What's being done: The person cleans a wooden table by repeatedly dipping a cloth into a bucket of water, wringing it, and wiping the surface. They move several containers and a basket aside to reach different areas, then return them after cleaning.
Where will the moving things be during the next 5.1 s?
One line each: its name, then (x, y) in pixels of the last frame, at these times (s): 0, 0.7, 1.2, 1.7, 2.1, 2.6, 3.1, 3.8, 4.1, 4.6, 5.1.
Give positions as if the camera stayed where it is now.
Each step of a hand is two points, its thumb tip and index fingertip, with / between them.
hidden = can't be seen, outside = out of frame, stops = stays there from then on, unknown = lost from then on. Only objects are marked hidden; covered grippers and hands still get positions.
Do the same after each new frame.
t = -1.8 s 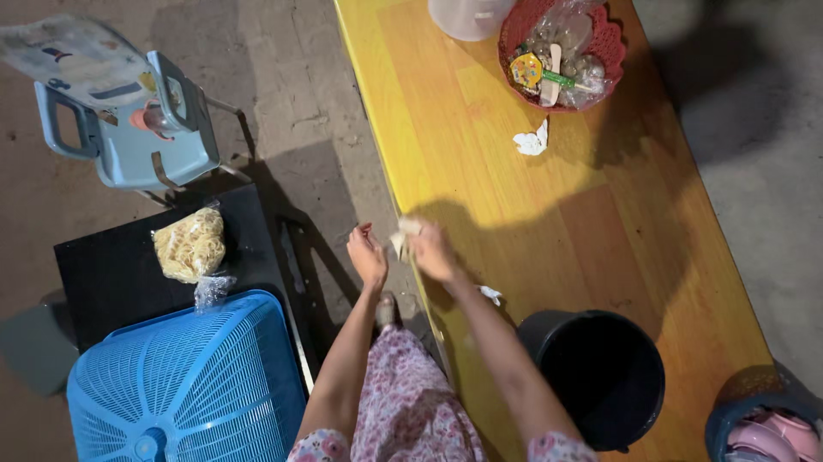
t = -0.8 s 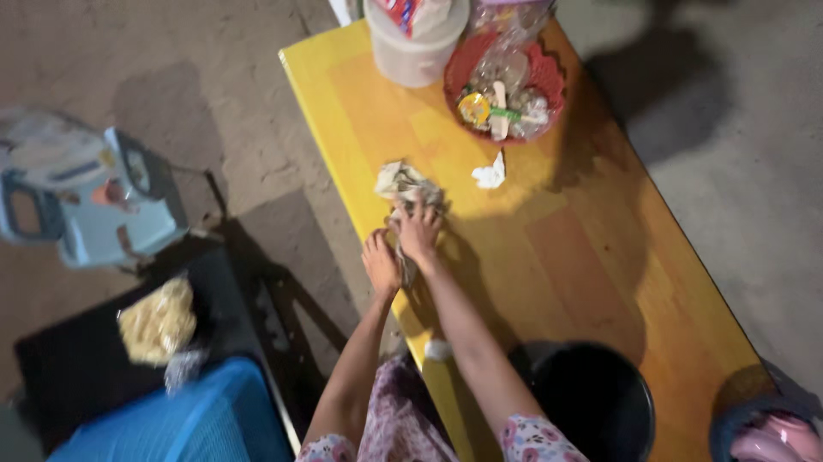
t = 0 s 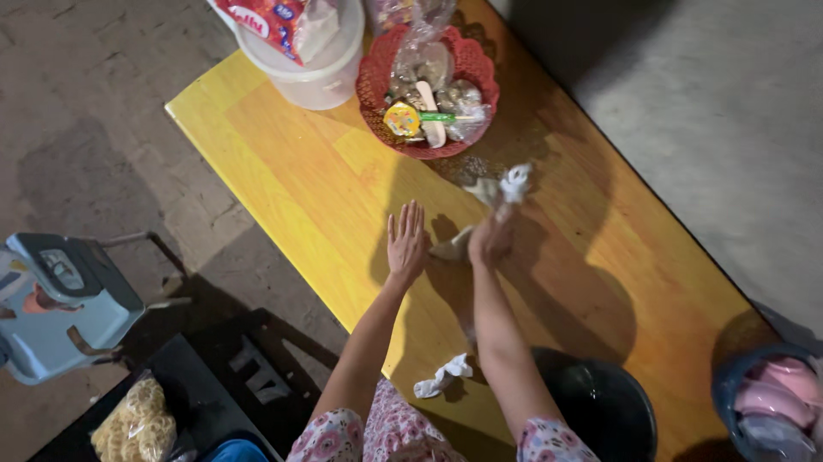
beige cleaning cloth: (481, 216) (452, 183) (491, 161) (525, 150) (539, 131) (536, 85) (587, 141) (571, 223) (521, 213) (496, 285) (503, 259)
crumpled white tissue: (516, 182) (582, 170) (582, 170) (582, 170) (582, 170) (582, 170) (582, 170) (582, 170) (582, 170) (582, 170) hidden
left hand: (424, 235)/(417, 208) (435, 219)/(427, 198) (457, 213)/(457, 196) (482, 192)/(485, 180) (497, 200)/(499, 175) (501, 155)/(497, 127) (522, 189)/(539, 167) (510, 259)/(521, 238) (470, 256)/(482, 235) (472, 305)/(470, 305) (412, 340)/(412, 322)
right hand: (494, 202)/(506, 202) (430, 187)/(428, 172) (464, 181)/(474, 158) (507, 159)/(511, 142) (507, 153)/(519, 131) (507, 102)/(512, 80) (549, 149)/(564, 127) (545, 217)/(562, 202) (488, 213)/(498, 189) (474, 268)/(486, 254) (469, 249)/(483, 223)

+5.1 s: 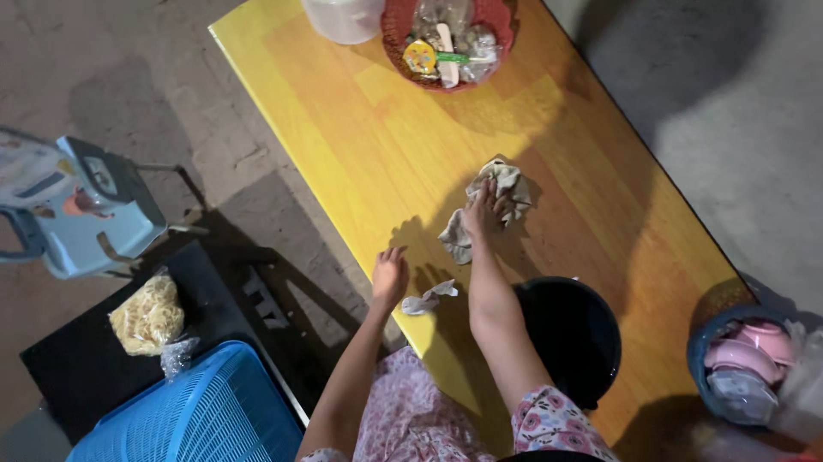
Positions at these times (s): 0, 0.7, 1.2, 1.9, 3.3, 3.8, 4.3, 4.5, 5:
beige cleaning cloth: (491, 203) (445, 194) (362, 236) (421, 249) (530, 315) (583, 367) stops
twisted white tissue: (428, 298) (428, 298) (428, 298) (405, 298) hidden hidden (418, 410) stops
left hand: (403, 262)/(405, 247) (371, 269)/(371, 259) (347, 276)/(347, 267) (352, 320)/(350, 307) (498, 316)/(496, 309) (553, 380)/(553, 368) outside outside/(622, 457) outside
right hand: (465, 199)/(481, 178) (434, 181)/(450, 161) (367, 249)/(359, 238) (422, 251)/(415, 226) (514, 287)/(518, 286) (579, 336)/(585, 318) (683, 443)/(688, 430) outside/(699, 445) outside/(705, 459)

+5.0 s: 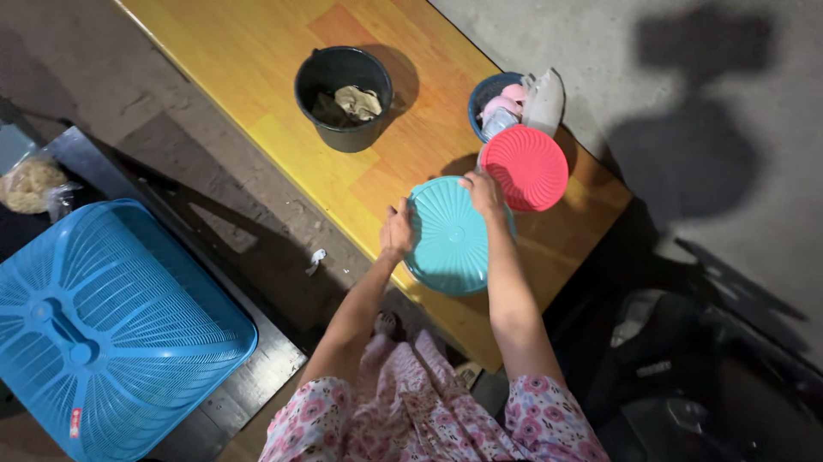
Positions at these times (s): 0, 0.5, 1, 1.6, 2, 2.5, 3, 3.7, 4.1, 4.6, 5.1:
container with teal lid: (454, 235) (439, 230) (386, 186) (281, 102) (248, 41) outside outside outside stops
left hand: (410, 209)/(404, 203) (388, 213)/(380, 217) (317, 162)/(313, 168) (212, 70)/(206, 90) (186, 25)/(181, 41) outside outside (260, 9)/outside (287, 35)/outside (344, 80)/(334, 50) (415, 146)/(413, 113)
right hand: (459, 179)/(465, 178) (459, 177)/(465, 176) (403, 127)/(415, 127) (301, 40)/(316, 49) outside/(290, 1) outside outside outside (325, 8)/outside (380, 69)/(395, 51) (447, 125)/(464, 112)

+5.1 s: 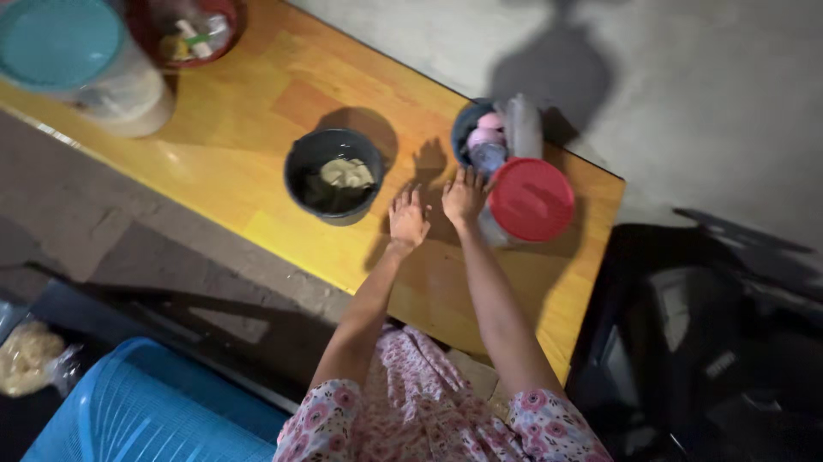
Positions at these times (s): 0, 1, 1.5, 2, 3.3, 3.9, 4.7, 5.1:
clear container with red lid: (527, 203) (524, 223) (507, 221) (384, 207) (225, 95) (199, 83) stops
left hand: (428, 216)/(416, 185) (476, 234)/(455, 212) (442, 220)/(428, 208) (313, 210)/(293, 200) (251, 142)/(211, 129) (259, 148)/(223, 122) (355, 187)/(329, 161) (414, 195)/(391, 176)
right hand: (450, 183)/(462, 165) (541, 196)/(549, 189) (521, 159)/(522, 165) (411, 127)/(416, 138) (284, 102)/(300, 118) (275, 115)/(294, 97) (377, 164)/(380, 136) (431, 181)/(433, 153)

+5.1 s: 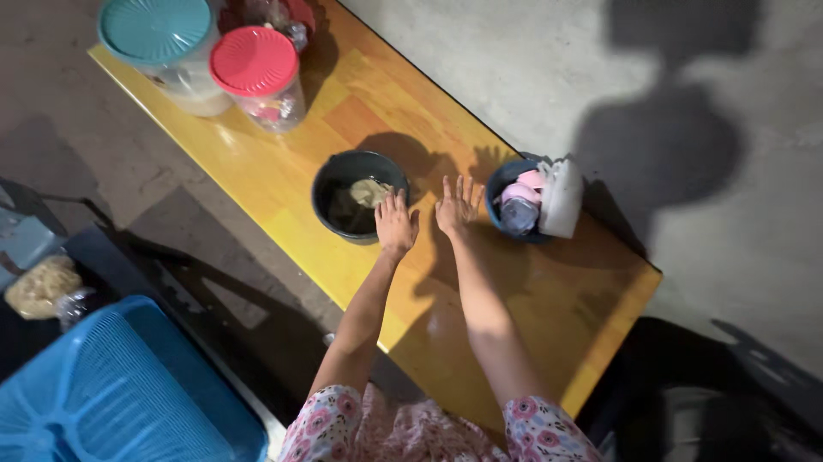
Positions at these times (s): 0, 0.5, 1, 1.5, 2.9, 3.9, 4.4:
blue basket with pink cups: (522, 200) (522, 200) (528, 202) (516, 209) (304, 197) (259, 6) outside
white plastic bag: (561, 198) (561, 198) (566, 194) (568, 195) (340, 158) (307, 10) outside
left hand: (417, 210)/(399, 187) (469, 220)/(456, 210) (493, 214)/(481, 216) (471, 227)/(465, 216) (303, 194)/(296, 184) (293, 85)/(301, 80) (332, 97)/(312, 82)
right hand: (438, 202)/(447, 176) (514, 204)/(521, 190) (538, 217)/(573, 207) (554, 221)/(576, 209) (379, 166)/(386, 162) (370, 78)/(384, 96) (365, 76)/(386, 89)

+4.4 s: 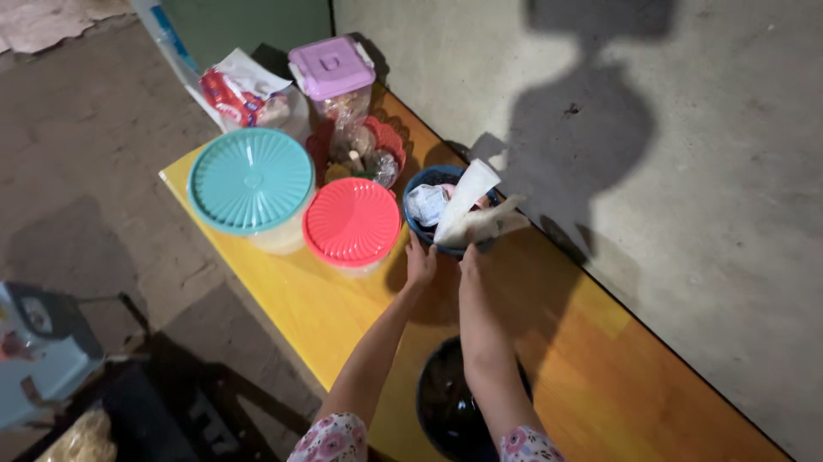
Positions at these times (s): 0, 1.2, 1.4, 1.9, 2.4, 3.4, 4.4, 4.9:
beige cleaning cloth: hidden hidden hidden (442, 336) (444, 342) (513, 398) (493, 385) (500, 407)
black bucket: (468, 398) (468, 398) (468, 398) (441, 368) (436, 358) (520, 424) (496, 398) (496, 398)
blue basket with pink cups: (449, 209) (413, 249) (413, 249) (413, 249) (413, 249) (413, 249) hidden hidden
left hand: (434, 242)/(411, 225) (430, 281)/(425, 260) (426, 306)/(416, 285) (403, 363)/(379, 324) (410, 367)/(386, 340) (470, 429)/(445, 400) (478, 357)/(495, 358) (514, 404)/(510, 392)
right hand: (472, 224)/(488, 229) (438, 252)/(443, 257) (443, 283)/(445, 280) (433, 350)/(430, 340) (436, 344)/(436, 330) (497, 398)/(496, 385) (484, 346)/(486, 351) (478, 349)/(473, 347)

